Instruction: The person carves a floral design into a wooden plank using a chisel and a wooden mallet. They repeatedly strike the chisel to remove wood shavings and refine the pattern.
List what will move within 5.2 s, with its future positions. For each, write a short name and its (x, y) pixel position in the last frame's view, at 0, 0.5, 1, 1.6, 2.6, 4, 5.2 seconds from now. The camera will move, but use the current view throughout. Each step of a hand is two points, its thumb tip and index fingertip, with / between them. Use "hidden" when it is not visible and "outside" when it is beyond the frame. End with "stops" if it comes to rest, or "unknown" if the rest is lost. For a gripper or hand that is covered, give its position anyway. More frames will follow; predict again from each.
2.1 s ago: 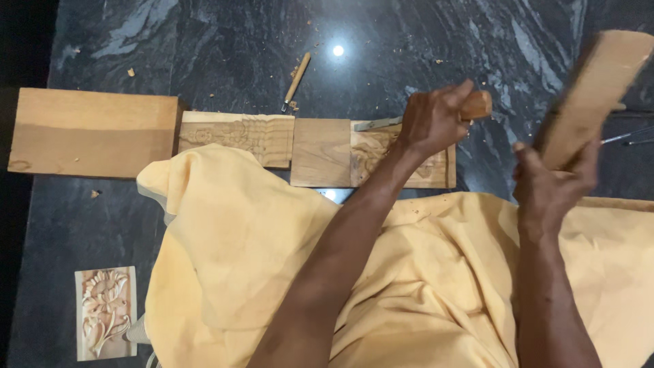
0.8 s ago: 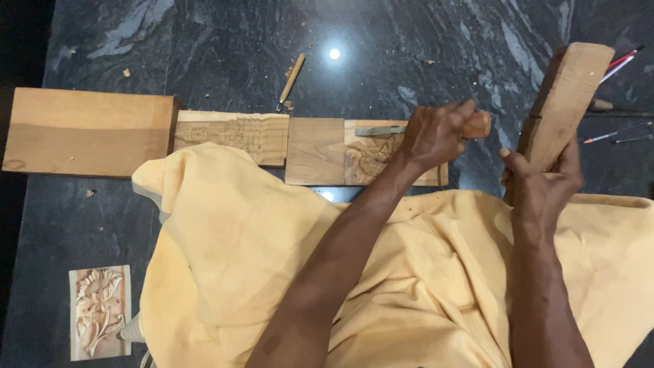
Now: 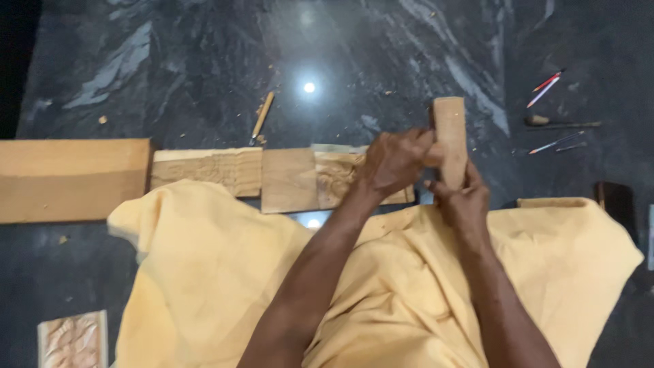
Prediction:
metal chisel with wooden handle: (380, 151) (385, 155) (379, 157) (398, 146) (387, 149) (382, 149) (386, 155)
wooden block mallet: (450, 148) (432, 185) (431, 186) (487, 153) (463, 142) (462, 138) (472, 121)
left hand: (420, 153)/(422, 142) (416, 151)/(428, 125) (420, 155)/(429, 121) (436, 151)/(448, 108) (418, 148)/(426, 118) (415, 142)/(417, 116) (418, 148)/(420, 121)
right hand: (430, 182)/(450, 154) (419, 181)/(420, 179) (420, 178)/(420, 179) (464, 174)/(464, 176) (446, 179)/(464, 147) (445, 175)/(467, 140) (453, 168)/(467, 131)

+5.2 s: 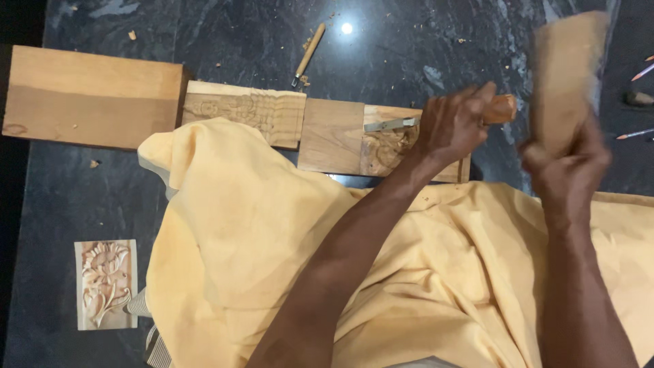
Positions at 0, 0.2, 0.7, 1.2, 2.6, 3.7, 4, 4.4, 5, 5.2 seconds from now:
metal chisel with wooden handle: (440, 118) (439, 120) (431, 128) (439, 115) (448, 150) (463, 165) (447, 149) (445, 150) (444, 149) (460, 161)
wooden block mallet: (564, 90) (587, 100) (558, 110) (579, 102) (629, 150) (643, 194) (636, 189) (569, 175) (632, 194) (632, 198)
left hand: (480, 115)/(492, 82) (477, 123)/(489, 93) (466, 139)/(491, 135) (477, 114)/(489, 83) (487, 166)/(502, 138) (498, 178)/(516, 167) (492, 161)/(500, 144) (481, 159)/(495, 143) (495, 160)/(502, 151) (507, 169)/(518, 161)
right hand: (521, 145)/(553, 103) (531, 154)/(556, 119) (520, 155)/(543, 129) (529, 150)/(568, 114) (550, 197)/(605, 172) (556, 221)/(623, 203) (556, 222)/(634, 200) (546, 225)/(602, 206) (552, 211)/(623, 194) (571, 217)/(616, 212)

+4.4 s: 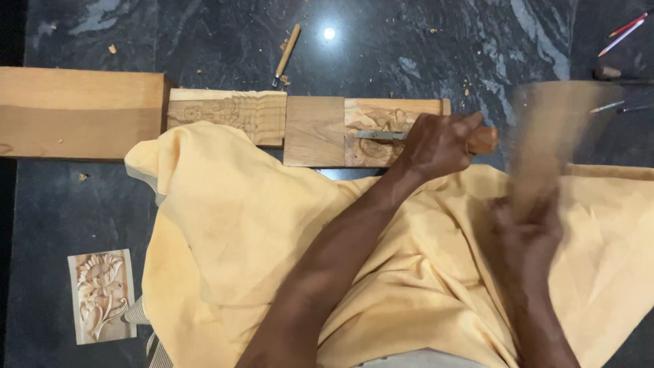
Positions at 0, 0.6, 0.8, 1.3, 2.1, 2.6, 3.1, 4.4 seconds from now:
metal chisel with wooden handle: (427, 137) (426, 136) (443, 146) (416, 134) (430, 132) (426, 131) (425, 129) (423, 127)
wooden block mallet: (546, 148) (605, 160) (606, 165) (509, 150) (581, 135) (578, 134) (582, 134) (579, 129)
left hand: (463, 143)/(474, 126) (476, 142)/(481, 132) (488, 150)/(498, 141) (459, 136)/(468, 114) (467, 134)/(476, 113) (461, 136)/(473, 115) (458, 133)/(473, 110) (461, 128)/(471, 111)
right hand: (528, 199)/(579, 176) (533, 185)/(597, 162) (552, 189)/(593, 180) (499, 198)/(533, 165) (541, 190)/(580, 178) (524, 186)/(558, 166) (510, 183)/(549, 154) (514, 177)/(575, 140)

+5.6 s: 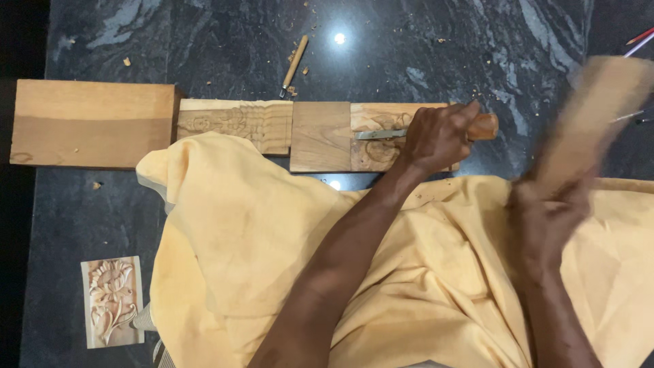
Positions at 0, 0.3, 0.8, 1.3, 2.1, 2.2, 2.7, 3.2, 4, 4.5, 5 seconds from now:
metal chisel with wooden handle: (427, 131) (426, 129) (422, 128) (452, 149) (437, 120) (434, 122) (432, 124) (458, 126) (439, 119) (438, 124) (424, 129)
wooden block mallet: (587, 128) (575, 117) (550, 118) (587, 130) (616, 100) (534, 104) (568, 94) (593, 103) (565, 76) (545, 91) (518, 110)
left hand: (457, 133)/(473, 112) (459, 130)/(474, 109) (459, 126)/(470, 107) (506, 146)/(517, 148) (475, 115)/(482, 86) (471, 113)/(482, 87) (463, 118)/(473, 92) (496, 125)/(509, 102) (480, 112)/(481, 90) (475, 113)/(483, 90) (465, 118)/(474, 97)
right hand: (509, 181)/(560, 140) (522, 171)/(566, 139) (498, 173)/(541, 127) (528, 170)/(567, 139) (554, 157)/(597, 127) (535, 158)/(581, 115) (534, 148)/(565, 118) (533, 159)/(571, 124) (541, 137)/(574, 101) (534, 143)/(565, 103) (527, 157)/(547, 118)

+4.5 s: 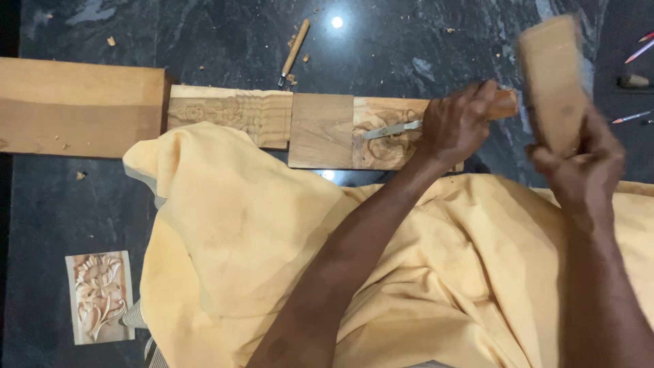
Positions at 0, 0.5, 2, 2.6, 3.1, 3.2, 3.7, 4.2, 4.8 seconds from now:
metal chisel with wooden handle: (441, 119) (426, 123) (442, 115) (436, 121) (433, 127) (433, 132) (453, 136) (435, 130) (436, 125)
wooden block mallet: (555, 89) (526, 107) (622, 128) (617, 103) (568, 108) (618, 116) (623, 124) (638, 157) (633, 157)
left hand: (480, 109)/(491, 85) (470, 113)/(481, 92) (483, 104)/(487, 77) (475, 116)/(485, 87) (470, 131)/(485, 105) (470, 133)/(486, 102) (492, 147)/(508, 111) (473, 127)/(489, 95) (473, 125)/(487, 90)
right hand: (541, 143)/(575, 103) (532, 157)/(555, 117) (575, 140)/(583, 137) (554, 147)/(574, 120) (533, 165)/(568, 131) (532, 166)/(570, 136) (554, 169)/(613, 141) (583, 166)/(632, 157) (567, 168)/(619, 153)

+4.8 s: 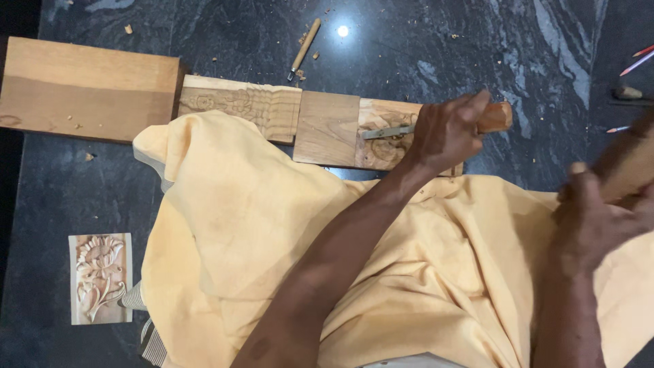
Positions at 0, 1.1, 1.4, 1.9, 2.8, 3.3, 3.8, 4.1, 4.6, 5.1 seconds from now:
metal chisel with wooden handle: (437, 126) (428, 131) (426, 130) (448, 142) (434, 126) (431, 127) (428, 125) (429, 125) (448, 149) (442, 134)
wooden block mallet: (625, 162) (534, 137) (541, 135) (598, 130) (548, 128) (531, 129) (526, 126) (527, 128) (534, 142) (579, 132)
left hand: (473, 127)/(488, 94) (462, 137)/(483, 104) (463, 134)/(482, 102) (493, 148)/(509, 137) (469, 125)/(489, 93) (466, 130)/(486, 98) (464, 126)/(481, 104) (472, 118)/(487, 110) (510, 165)/(509, 138) (484, 142)/(494, 102)
right hand: (563, 170)/(612, 158) (512, 185)/(547, 151) (502, 180)/(542, 147) (528, 180)/(569, 151) (513, 184)/(562, 149) (503, 179)/(552, 140) (500, 174)/(536, 139) (497, 180)/(534, 144) (504, 170)/(516, 155) (521, 168)/(550, 154)

